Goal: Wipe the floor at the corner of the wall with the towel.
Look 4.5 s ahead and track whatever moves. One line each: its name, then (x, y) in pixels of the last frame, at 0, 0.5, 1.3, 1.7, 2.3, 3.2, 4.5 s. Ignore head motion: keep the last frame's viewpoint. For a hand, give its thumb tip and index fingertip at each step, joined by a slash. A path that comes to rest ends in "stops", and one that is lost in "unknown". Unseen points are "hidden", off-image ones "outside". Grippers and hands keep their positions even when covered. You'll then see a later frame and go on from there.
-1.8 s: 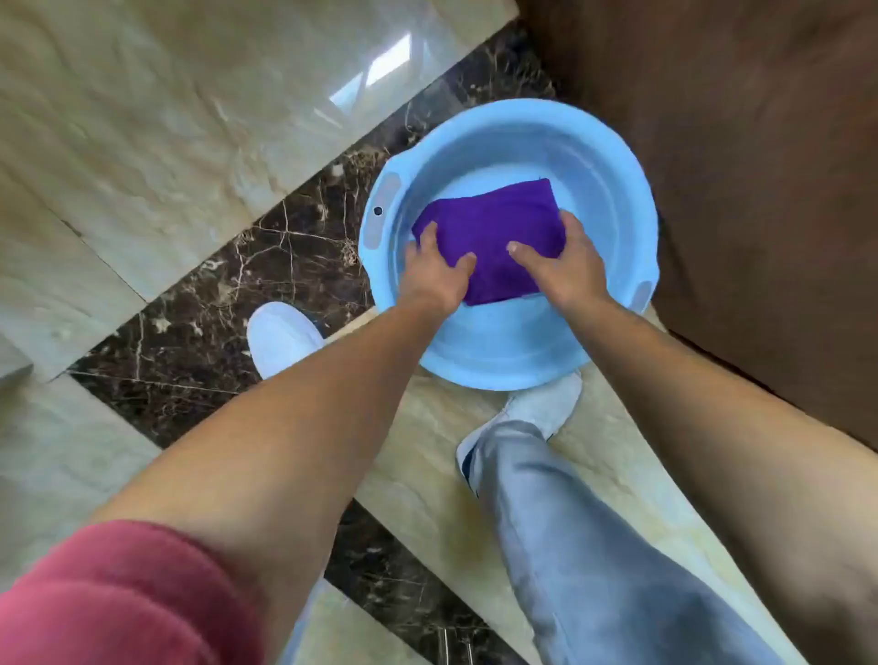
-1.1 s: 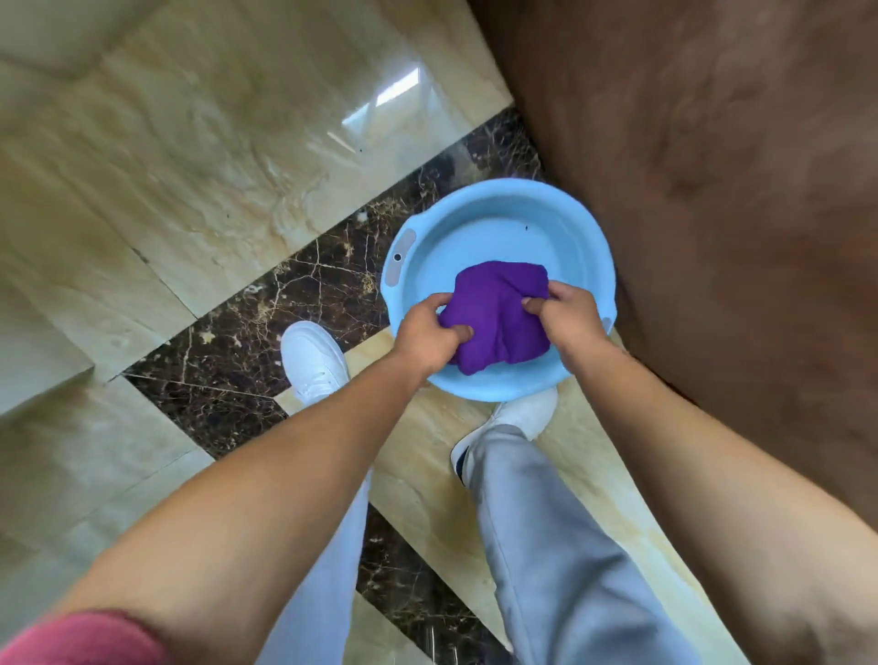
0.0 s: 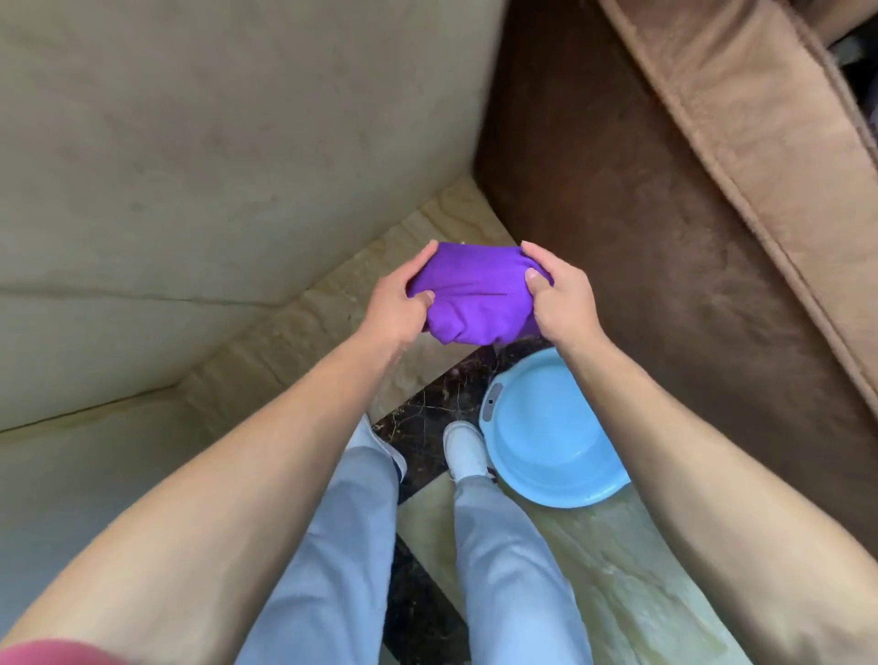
purple towel: (480, 291) (445, 243) (440, 212) (416, 230) (384, 253) (312, 316) (229, 377)
left hand: (424, 296)/(433, 244) (418, 257)/(415, 227) (377, 298)/(356, 276) (358, 318)/(334, 298) (345, 351)/(310, 323) (307, 424)/(268, 399) (309, 469)/(279, 448)
right hand: (530, 274)/(523, 247) (472, 218)/(463, 204) (436, 229)/(448, 200) (399, 248)/(415, 224) (374, 261)/(392, 231) (306, 332)/(311, 296) (231, 395)/(227, 362)

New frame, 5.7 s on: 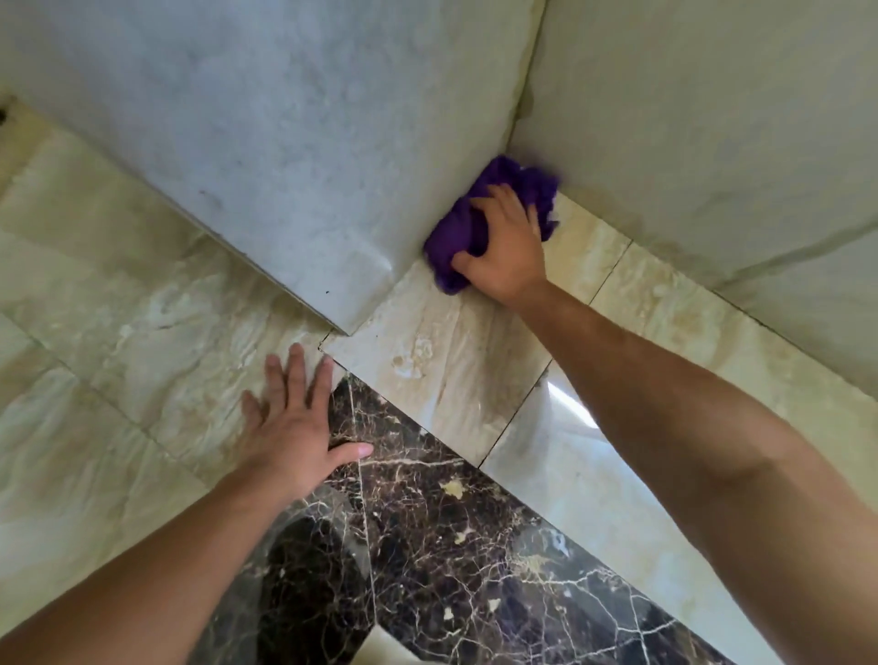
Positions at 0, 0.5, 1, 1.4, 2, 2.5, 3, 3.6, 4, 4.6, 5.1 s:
purple towel: (487, 219) (496, 207) (507, 217) (380, 348) (361, 379) (341, 377) (289, 356) (284, 333) (201, 279) (169, 246) (138, 220)
left hand: (372, 446)/(320, 354) (356, 452)/(321, 350) (352, 459)/(326, 352) (251, 436)/(201, 357) (201, 473)/(189, 372) (109, 406)/(114, 332) outside (103, 411)/(95, 321) (46, 405)/(48, 316) (37, 394)/(24, 310) (30, 350)/(9, 284)
right hand: (456, 259)/(473, 206) (459, 235)/(483, 192) (473, 244)/(500, 194) (347, 384)/(373, 327) (331, 404)/(350, 342) (312, 412)/(342, 347) (265, 388)/(313, 340) (262, 377)/(245, 326) (174, 311)/(165, 267) (150, 247)/(140, 226) (152, 301)/(148, 256)

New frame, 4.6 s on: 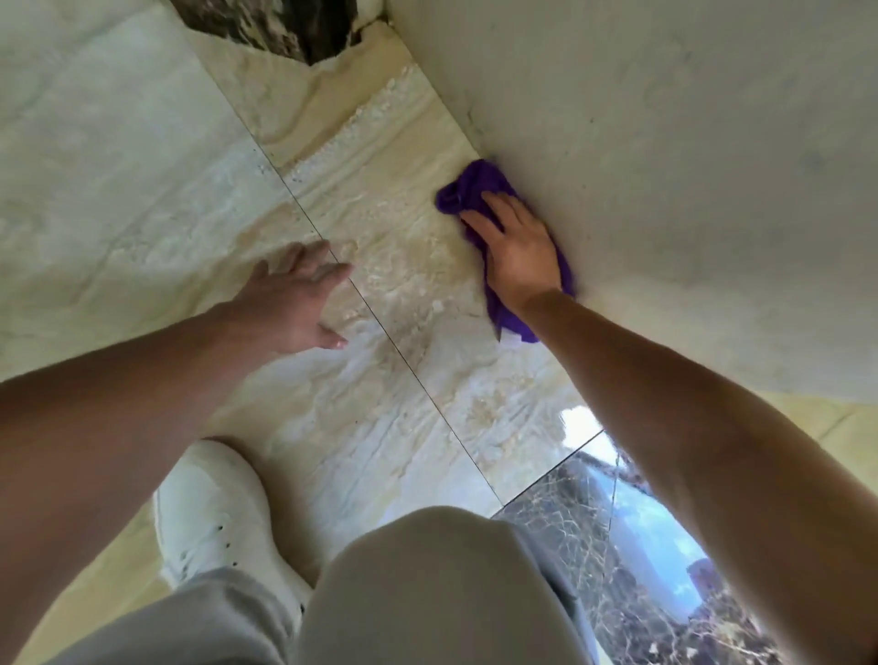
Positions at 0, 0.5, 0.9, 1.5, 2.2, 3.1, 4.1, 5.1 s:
purple towel: (502, 247) (482, 212) (444, 146) (461, 180) (382, 73) (368, 85) (301, 87) (374, 62)
left hand: (346, 343)/(347, 256) (348, 299)/(341, 227) (335, 300)/(341, 222) (322, 275)/(286, 181) (274, 214)/(250, 126) (219, 193)/(178, 88) (174, 222)/(132, 111) (197, 207)/(132, 108)
right hand: (491, 244)/(475, 216) (463, 289)/(471, 246) (399, 210)/(423, 170) (394, 184)/(422, 152) (354, 78)/(382, 37) (365, 108)/(374, 58) (254, 123)/(256, 82) (365, 103)/(365, 61)

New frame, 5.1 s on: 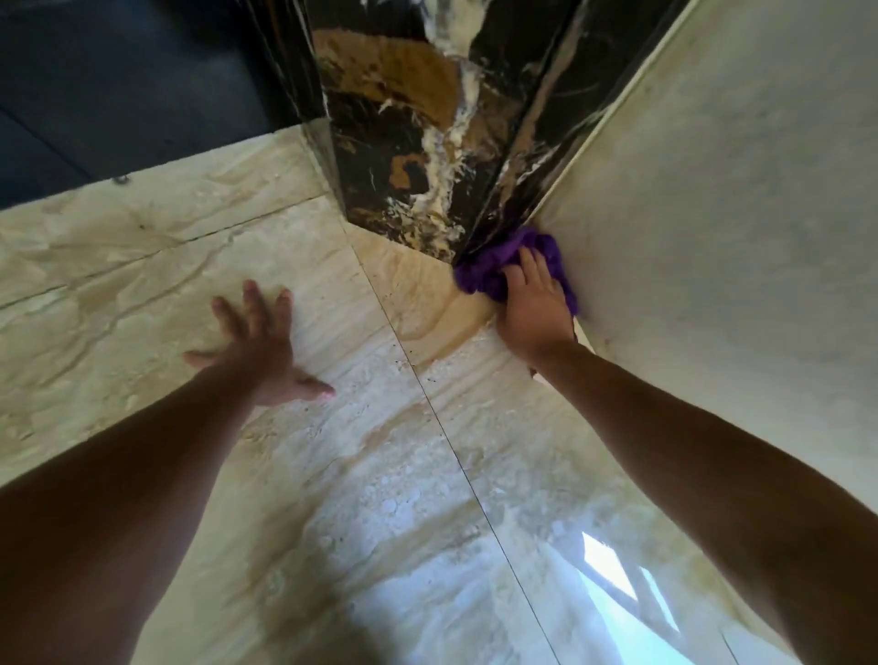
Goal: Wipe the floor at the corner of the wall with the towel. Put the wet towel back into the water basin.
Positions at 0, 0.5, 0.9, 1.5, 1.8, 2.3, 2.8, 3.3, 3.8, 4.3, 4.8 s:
purple towel: (516, 274) (566, 362) (577, 394) hidden hidden hidden hidden hidden hidden outside outside
left hand: (333, 402)/(285, 294) (327, 398)/(280, 295) (468, 381)/(439, 342) unknown
right hand: (502, 309)/(505, 269) (566, 428)/(568, 396) (599, 428)/(596, 397) unknown

